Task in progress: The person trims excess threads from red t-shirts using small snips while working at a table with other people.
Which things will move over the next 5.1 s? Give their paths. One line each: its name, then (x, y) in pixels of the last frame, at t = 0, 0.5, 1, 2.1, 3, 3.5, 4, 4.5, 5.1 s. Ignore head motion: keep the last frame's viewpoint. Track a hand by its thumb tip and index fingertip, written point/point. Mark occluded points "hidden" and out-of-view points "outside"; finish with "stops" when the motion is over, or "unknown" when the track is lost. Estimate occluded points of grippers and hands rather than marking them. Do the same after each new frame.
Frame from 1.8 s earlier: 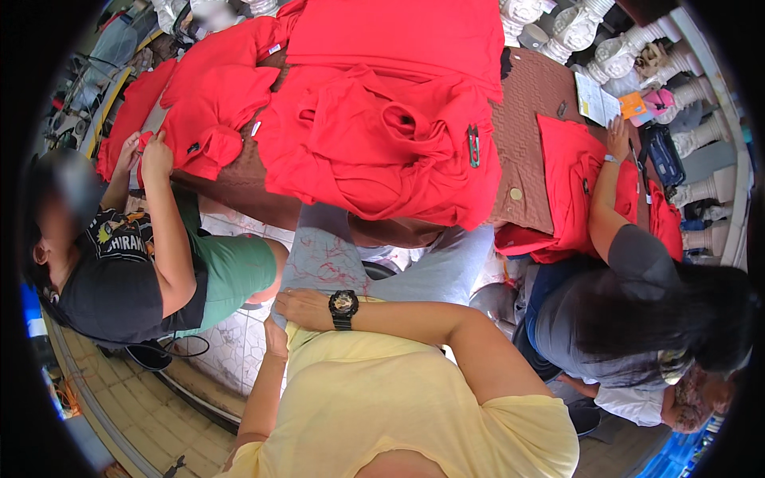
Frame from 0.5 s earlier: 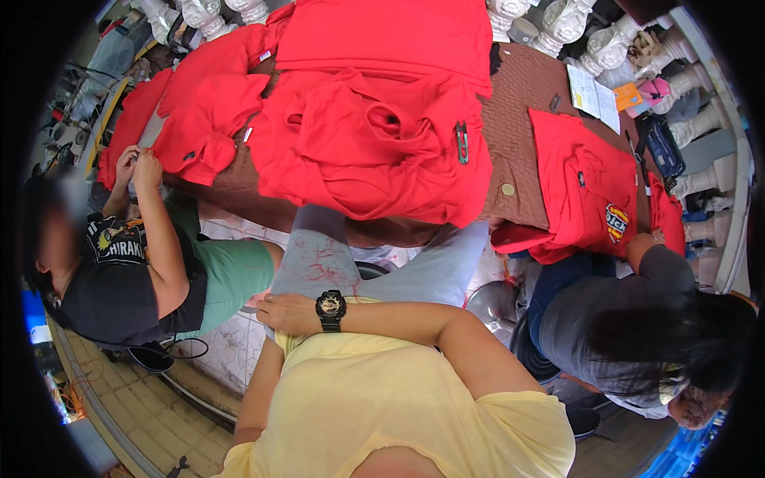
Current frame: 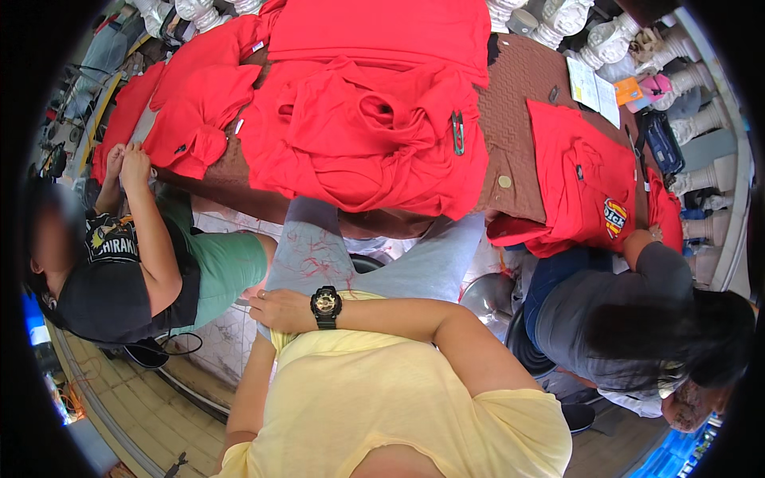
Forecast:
small thread snips: (457, 133) (457, 133) (457, 133) (457, 133) (457, 133) (457, 133) (457, 133) (456, 131) (449, 193)
right hand: (266, 318)/(262, 313) (266, 312)/(257, 306) (269, 317)/(260, 311) (264, 311)/(260, 305) (266, 319)/(261, 313) (266, 319)/(269, 308) (330, 309)/(338, 304) (455, 135)/(463, 137) (448, 204)/(446, 189)

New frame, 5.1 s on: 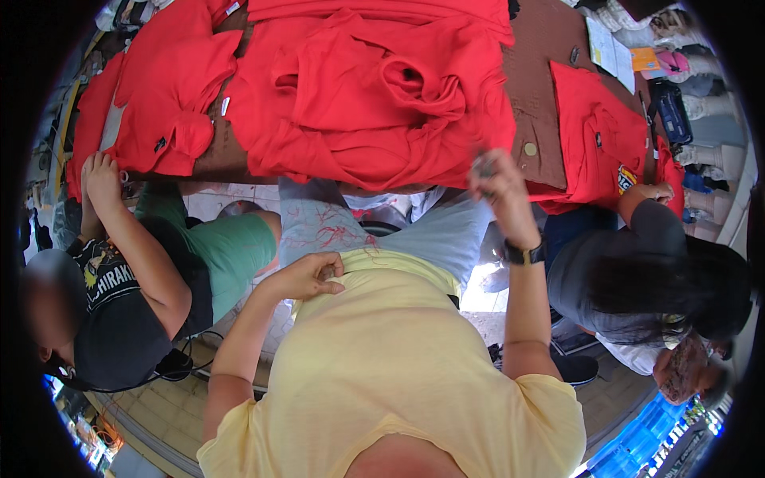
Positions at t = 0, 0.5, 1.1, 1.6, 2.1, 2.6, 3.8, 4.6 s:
small thread snips: (483, 166) (421, 239) (442, 247) (426, 266) (473, 127) (544, 100) (442, 113) (493, 121)
crumpled red t-shirt: (375, 102) (375, 102) (375, 102) (375, 102) (375, 102) (393, 92) (380, 99) (374, 98)
left hand: (342, 288)/(339, 277) (327, 221)/(318, 224) (330, 272)/(328, 271) (337, 276)/(335, 273) (336, 141)/(336, 139) (317, 67)/(292, 53) (371, 174)/(361, 117) (299, 95)/(267, 72)
right hand: (484, 180)/(479, 162) (403, 243)/(409, 242) (423, 252)/(427, 254) (408, 284)/(410, 276) (450, 123)/(453, 118) (519, 93)/(526, 86) (429, 109)/(436, 105) (452, 121)/(463, 111)

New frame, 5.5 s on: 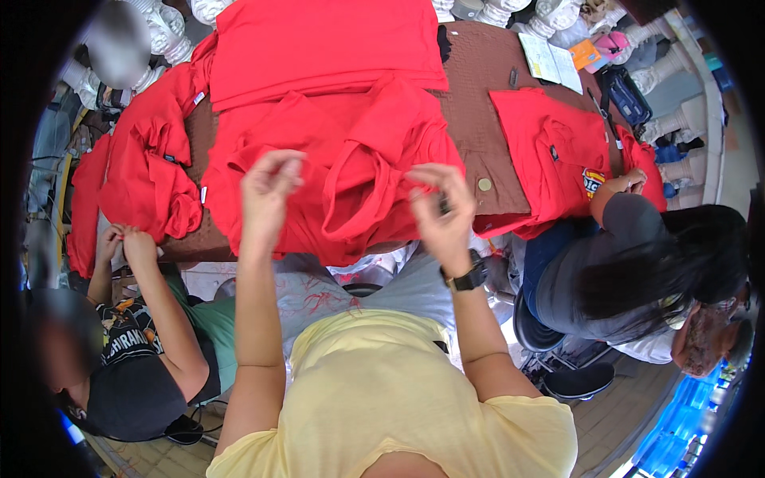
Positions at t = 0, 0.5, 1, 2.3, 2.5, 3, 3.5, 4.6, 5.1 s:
small thread snips: (440, 201) (493, 71) (426, 101) (377, 160) (376, 186) (405, 171) (399, 173) (331, 214) (327, 211)
crumpled red t-shirt: (344, 171) (349, 162) (332, 171) (333, 167) (332, 169) (332, 171) (329, 174) (324, 174) (323, 175)
left hand: (295, 161)/(302, 158) (319, 182)/(321, 167) (268, 182)/(261, 172) (334, 174)/(331, 160) (350, 185)/(352, 167) (300, 200)/(296, 193) (318, 178)/(315, 179) (306, 203)/(308, 204) (320, 216)/(318, 217)
right hand: (420, 191)/(414, 174) (459, 64)/(473, 54) (403, 102)/(407, 95) (359, 166)/(362, 163) (356, 189)/(360, 187) (382, 172)/(385, 168) (373, 175)/(374, 173) (335, 194)/(329, 233) (323, 194)/(334, 231)

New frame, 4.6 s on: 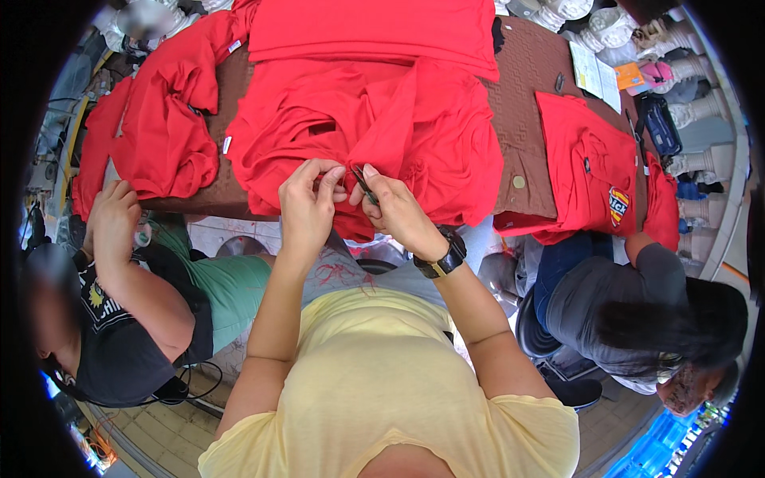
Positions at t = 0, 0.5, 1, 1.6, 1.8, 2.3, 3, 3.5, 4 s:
small thread snips: (365, 186) (360, 182) (405, 154) (411, 161) (417, 161) (369, 193) (365, 190) (373, 202) (370, 202)
left hand: (338, 170)/(340, 171) (352, 186)/(350, 187) (359, 168)/(353, 164) (365, 175)/(358, 176) (359, 168)/(356, 175) (347, 170)/(348, 171) (357, 182)/(356, 183) stops
right hand: (373, 166)/(359, 206) (359, 164)/(364, 204) (379, 156)/(386, 156) (385, 161)/(392, 161) (388, 160)/(393, 158) (376, 179)/(370, 213) (368, 173)/(365, 210) (375, 174)/(371, 214) (368, 170)/(370, 211)

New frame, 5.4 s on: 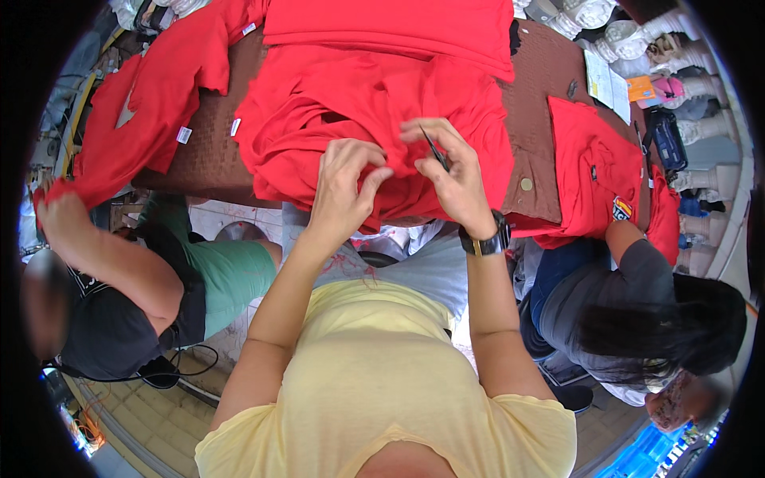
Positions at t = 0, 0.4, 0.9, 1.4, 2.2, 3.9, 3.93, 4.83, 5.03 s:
small thread snips: (436, 151) (434, 90) (426, 140) (429, 158) (430, 165) (414, 165) (412, 166) (377, 181) (377, 180)
left hand: (386, 171)/(378, 150) (361, 128)/(353, 124) (376, 167)/(372, 166) (380, 157)/(375, 155) (382, 173)/(374, 160) (383, 179)/(369, 170) (382, 178)/(370, 168) (367, 167)/(367, 170) (368, 171)/(368, 172)
right hand: (425, 162)/(409, 137) (408, 96)/(418, 89) (393, 136)/(396, 151) (402, 147)/(407, 162) (405, 156)/(404, 163) (392, 157)/(390, 168) (391, 157)/(388, 167) (387, 177)/(385, 200) (385, 171)/(384, 196)

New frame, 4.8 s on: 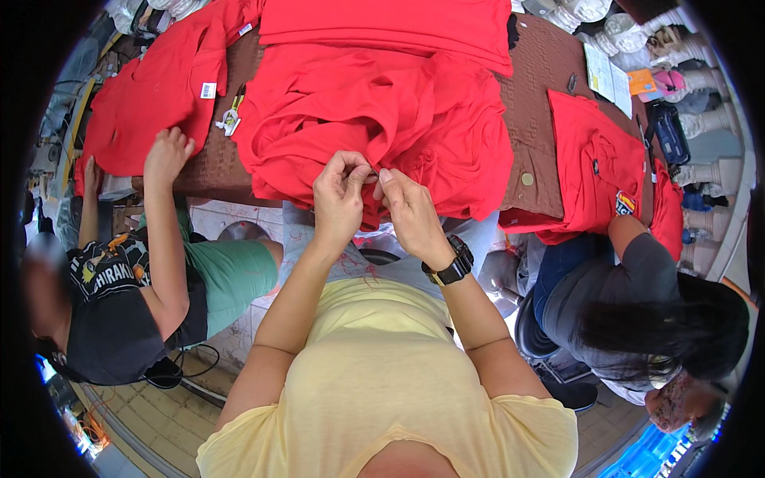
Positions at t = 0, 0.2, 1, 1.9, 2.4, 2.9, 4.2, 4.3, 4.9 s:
small thread snips: (375, 177) (376, 176) (432, 163) (444, 152) (432, 149) (396, 162) (378, 164) (377, 164) (429, 167)
left hand: (365, 163)/(366, 167) (366, 167)/(366, 169) (377, 160)/(384, 141) (381, 162)/(388, 136) (375, 160)/(378, 144) (375, 165)/(376, 151) (369, 158)/(371, 158) stops
right hand: (385, 173)/(385, 197) (383, 167)/(383, 192) (404, 155)/(400, 140) (410, 145)/(409, 145) (403, 160)/(402, 163) (396, 169)/(395, 148) (384, 172)/(393, 164) stops

